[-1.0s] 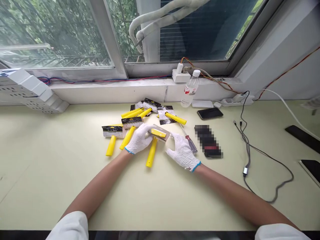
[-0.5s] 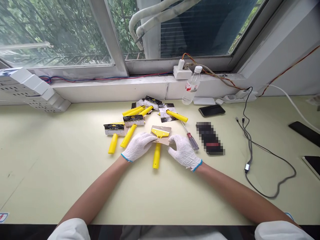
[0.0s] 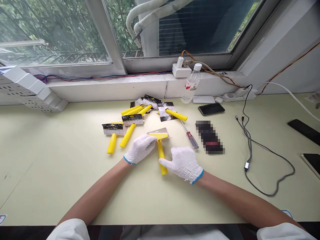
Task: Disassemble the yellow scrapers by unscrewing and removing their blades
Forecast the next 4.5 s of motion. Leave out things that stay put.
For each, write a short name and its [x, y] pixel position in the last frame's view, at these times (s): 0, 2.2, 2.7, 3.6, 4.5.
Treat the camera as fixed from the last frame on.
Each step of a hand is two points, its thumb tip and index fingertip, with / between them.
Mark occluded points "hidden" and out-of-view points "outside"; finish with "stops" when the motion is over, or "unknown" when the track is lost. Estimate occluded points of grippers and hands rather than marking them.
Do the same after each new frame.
yellow scraper: [161, 150] [150, 137] [152, 141] [155, 152] [159, 160]
folded cardboard sleeve: [158, 133] [192, 104] [191, 107] stops
screwdriver with red and clear handle: [189, 134] [189, 134] [187, 135] [213, 137] [197, 120]
left hand: [153, 141]/[158, 140] [151, 134]/[156, 136] [154, 136]/[159, 139] [160, 142]/[161, 148] [170, 151]/[170, 151]
right hand: [161, 158]/[174, 158] [190, 116]/[193, 111] [189, 140]/[187, 138] [212, 120]/[210, 124] [208, 104]/[207, 105]

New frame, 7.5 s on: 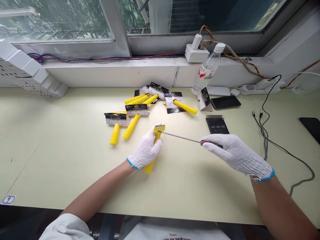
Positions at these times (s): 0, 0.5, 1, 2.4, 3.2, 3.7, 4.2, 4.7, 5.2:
screwdriver with red and clear handle: [203, 143] [205, 146] [209, 155] [206, 156] [205, 156] [202, 156] [203, 156] [203, 158] [203, 154]
right hand: [204, 143]/[201, 146] [206, 147]/[206, 148] [207, 155]/[215, 166] [208, 154]/[207, 161] [205, 154]/[203, 158] [201, 156]/[203, 164] [201, 155]/[199, 158] [200, 156]/[203, 165] [201, 156]/[194, 146]

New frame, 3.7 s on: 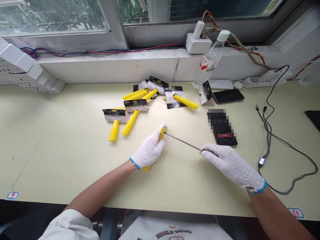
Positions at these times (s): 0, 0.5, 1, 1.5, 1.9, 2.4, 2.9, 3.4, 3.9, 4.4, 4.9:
left hand: [164, 139]/[166, 125] [166, 140]/[168, 126] [166, 140]/[168, 126] [164, 144]/[163, 129] [162, 143]/[164, 131] [163, 140]/[167, 127] [164, 142]/[168, 131] stops
right hand: [202, 151]/[204, 160] [202, 151]/[200, 154] [200, 151]/[204, 161] [202, 152]/[195, 142] [200, 150]/[195, 149] [202, 150]/[197, 151] [203, 148]/[199, 149] [194, 148]/[193, 147] [194, 149]/[195, 153] [194, 147]/[192, 150] [190, 147]/[190, 147]

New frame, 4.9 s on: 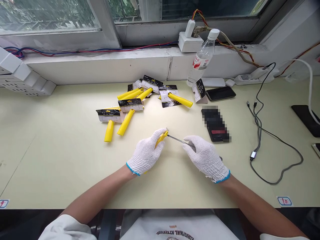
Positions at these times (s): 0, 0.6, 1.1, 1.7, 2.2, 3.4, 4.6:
yellow scraper: [158, 143] [158, 144] [159, 144] [159, 145] [159, 147] [161, 156] [163, 159]
screwdriver with red and clear handle: [199, 149] [201, 150] [201, 150] [201, 149] [201, 150] [204, 147] [207, 151]
left hand: [160, 142]/[165, 131] [161, 144]/[166, 131] [161, 144]/[166, 132] [162, 144]/[166, 132] [164, 142]/[166, 132] [166, 145]/[169, 135] [165, 142]/[170, 137]
right hand: [185, 144]/[185, 145] [186, 144]/[189, 149] [186, 143]/[184, 145] [185, 141]/[183, 144] [183, 142]/[179, 142] [181, 141]/[180, 139] [184, 145]/[181, 146]

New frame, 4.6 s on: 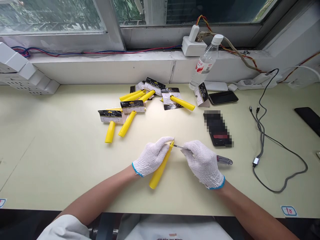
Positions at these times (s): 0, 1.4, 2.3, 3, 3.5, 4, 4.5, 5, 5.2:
yellow scraper: [165, 162] [170, 169] [171, 167] [171, 167] [170, 167] [167, 167] [149, 157] [146, 149] [145, 149]
small metal screw: hidden [178, 150] [178, 149] [178, 150] [178, 150] [180, 149] [177, 143] hidden hidden
left hand: [167, 146]/[172, 140] [171, 152]/[177, 144] [171, 148]/[178, 143] [165, 142]/[173, 138] [178, 154]/[182, 143] [175, 152]/[179, 143] [151, 139]/[154, 132] [145, 129]/[149, 126] [145, 128]/[150, 126]
right hand: [185, 149]/[183, 149] [185, 151]/[182, 153] [185, 150]/[182, 153] [184, 150]/[182, 152] [184, 151]/[182, 152] [187, 151]/[184, 152] [184, 145]/[178, 143] [178, 142]/[178, 143] [178, 141]/[177, 143]

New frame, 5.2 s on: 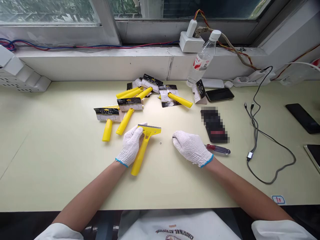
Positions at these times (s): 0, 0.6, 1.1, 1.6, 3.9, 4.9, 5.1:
yellow scraper: [143, 146] [144, 146] [144, 146] [143, 148] [146, 151] stops
screwdriver with red and clear handle: [206, 146] [206, 146] [206, 146] [206, 146] [214, 149] [210, 146] [219, 154]
left hand: [143, 126]/[147, 123] [144, 127]/[149, 124] [145, 126]/[148, 124] [148, 131]/[147, 130] [155, 140]/[155, 138] [156, 141]/[159, 134] [156, 141]/[159, 133]
right hand: [176, 138]/[175, 139] [174, 140]/[175, 144] [173, 141]/[172, 144] [172, 141]/[168, 138] [246, 150]/[225, 152] [215, 148]/[211, 129] [211, 154]/[211, 132]

